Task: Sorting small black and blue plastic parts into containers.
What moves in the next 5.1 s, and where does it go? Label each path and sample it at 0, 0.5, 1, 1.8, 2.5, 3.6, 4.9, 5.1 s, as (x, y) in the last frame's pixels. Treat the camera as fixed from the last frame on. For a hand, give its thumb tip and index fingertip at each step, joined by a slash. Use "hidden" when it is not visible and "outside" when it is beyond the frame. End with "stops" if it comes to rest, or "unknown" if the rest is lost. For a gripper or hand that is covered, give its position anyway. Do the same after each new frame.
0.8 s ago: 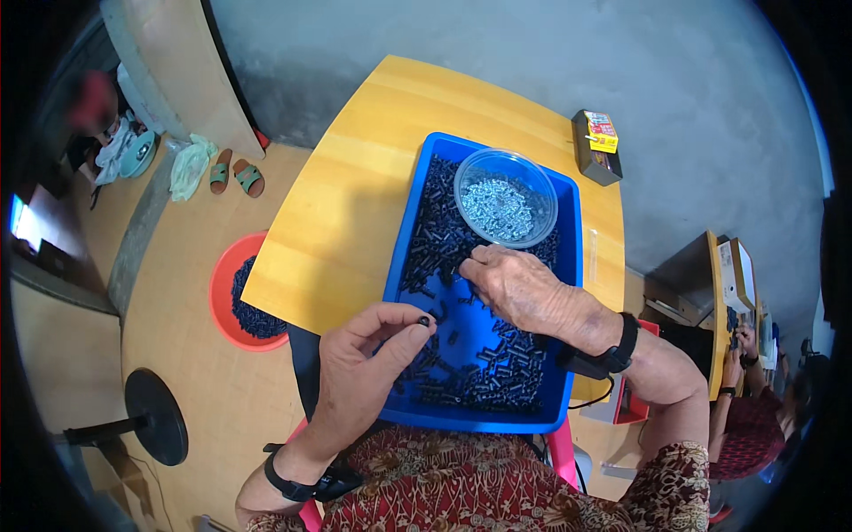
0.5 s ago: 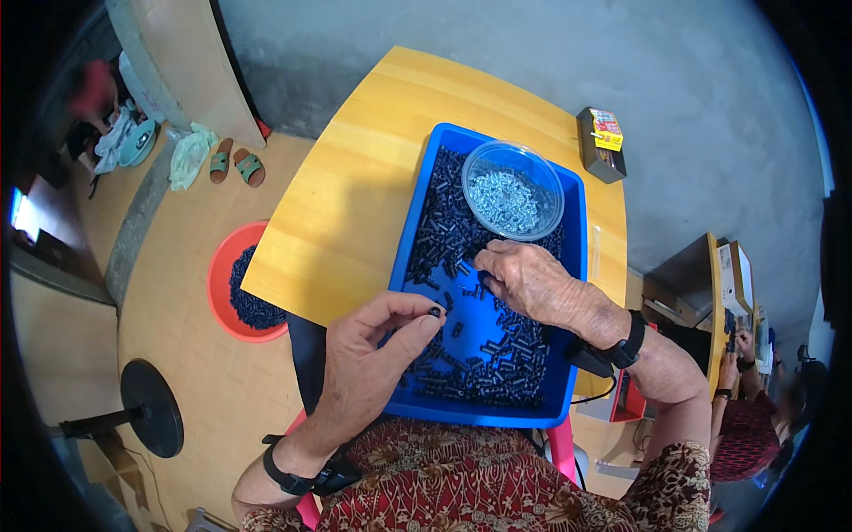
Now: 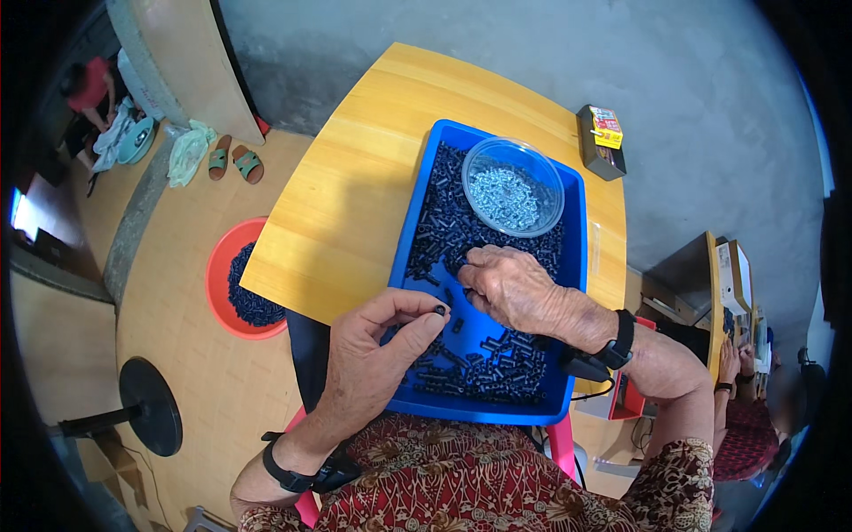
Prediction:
small black plastic sleeve: (441, 310) (447, 311) (435, 305) (416, 307) (419, 308) (507, 336) stops
tiny metal pin: hidden (476, 298) hidden hidden hidden (530, 330) hidden hidden
left hand: (438, 320)/(441, 309) (445, 320)/(448, 309) (433, 317)/(435, 305) (415, 320)/(420, 302) (418, 319)/(419, 308) (502, 345)/(500, 332) stops
right hand: (474, 293)/(476, 286) (488, 310)/(490, 302) (492, 297)/(487, 286) (521, 315)/(517, 305) (506, 325)/(505, 316) (537, 335)/(533, 325) (531, 348)/(527, 342) (527, 349)/(522, 342)

